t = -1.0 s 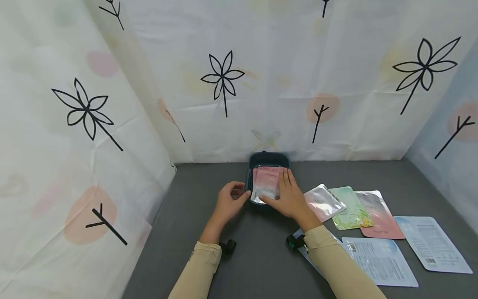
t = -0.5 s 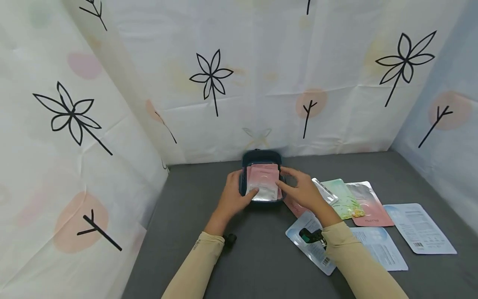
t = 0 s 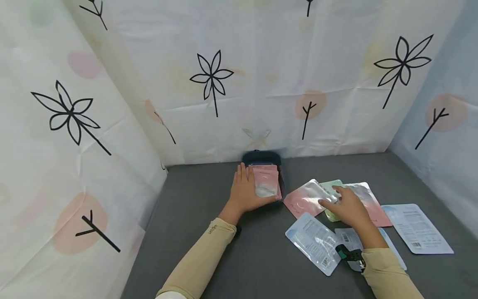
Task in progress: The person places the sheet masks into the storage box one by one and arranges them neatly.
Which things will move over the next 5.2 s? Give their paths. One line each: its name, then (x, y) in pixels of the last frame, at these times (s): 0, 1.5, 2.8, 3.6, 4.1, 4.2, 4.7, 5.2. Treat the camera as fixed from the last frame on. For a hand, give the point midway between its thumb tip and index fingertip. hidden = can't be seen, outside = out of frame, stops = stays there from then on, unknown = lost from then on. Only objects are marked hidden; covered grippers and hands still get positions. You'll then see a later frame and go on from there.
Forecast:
pink and silver sheet mask packet: (308, 199) (310, 193) (272, 175) (264, 176) stops
green sheet mask packet: (335, 198) (335, 198) (335, 198) (335, 198) (333, 199) (334, 198) (329, 184) (302, 172)
right hand: (326, 195) (319, 192) (287, 162) (331, 182) (344, 201) (342, 200) (332, 180) (306, 169)

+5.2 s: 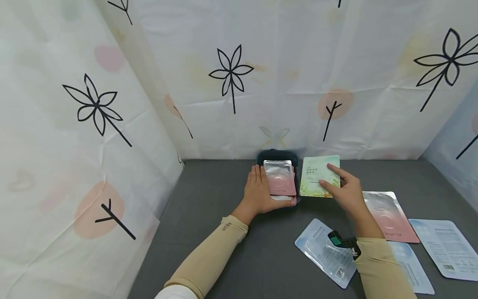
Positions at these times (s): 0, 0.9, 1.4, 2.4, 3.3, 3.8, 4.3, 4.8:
green sheet mask packet: (320, 176) (296, 180) (280, 183) stops
pink and silver sheet mask packet: (388, 217) (388, 217) (388, 217) (388, 217) (385, 216) (384, 216) (378, 214) (370, 210)
right hand: (325, 173) (310, 171) (299, 180) (395, 197) (400, 214) (393, 214) (389, 209) (381, 201)

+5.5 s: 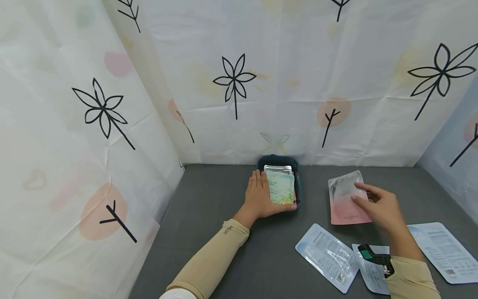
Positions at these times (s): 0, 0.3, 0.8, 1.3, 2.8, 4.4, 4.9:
pink and silver sheet mask packet: (349, 199) (334, 189) (315, 181) (304, 187) (280, 189) stops
right hand: (355, 190) (341, 180) (322, 174) (312, 176) (317, 191) unknown

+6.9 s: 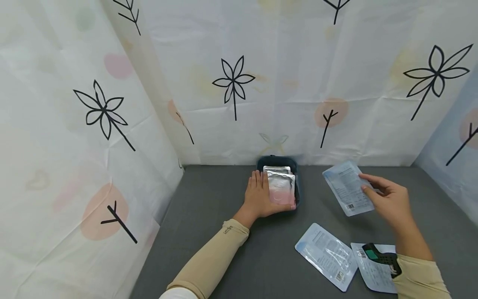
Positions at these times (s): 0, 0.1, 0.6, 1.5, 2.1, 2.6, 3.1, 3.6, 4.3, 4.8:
light blue sheet mask packet: (350, 189) (341, 186) (312, 179) (288, 188) (281, 189) stops
right hand: (364, 179) (354, 179) (323, 172) (305, 182) (299, 189) (314, 208) (332, 236) (335, 247) (332, 252) (330, 251)

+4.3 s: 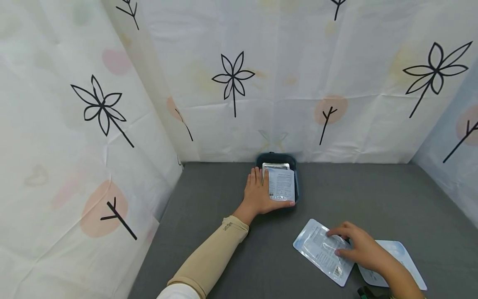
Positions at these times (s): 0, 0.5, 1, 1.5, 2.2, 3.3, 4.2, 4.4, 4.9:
light blue sheet mask packet: (324, 251) (324, 251) (325, 249) (331, 235) (330, 196) (300, 183) (281, 185) stops
right hand: (330, 247) (328, 247) (327, 241) (333, 228) (338, 192) (308, 177) (297, 183) (299, 185) (335, 210)

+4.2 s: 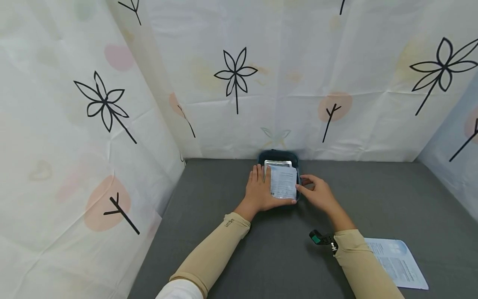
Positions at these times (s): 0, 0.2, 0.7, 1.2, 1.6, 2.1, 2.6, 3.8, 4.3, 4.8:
light blue sheet mask packet: (391, 263) (391, 263) (391, 263) (391, 263) (391, 263) (387, 263) (387, 262) (372, 237) (351, 203) (320, 175)
right hand: (299, 181) (301, 183) (336, 209) (379, 233) (380, 242) (384, 253) (384, 252) (373, 228) (359, 197) (331, 170)

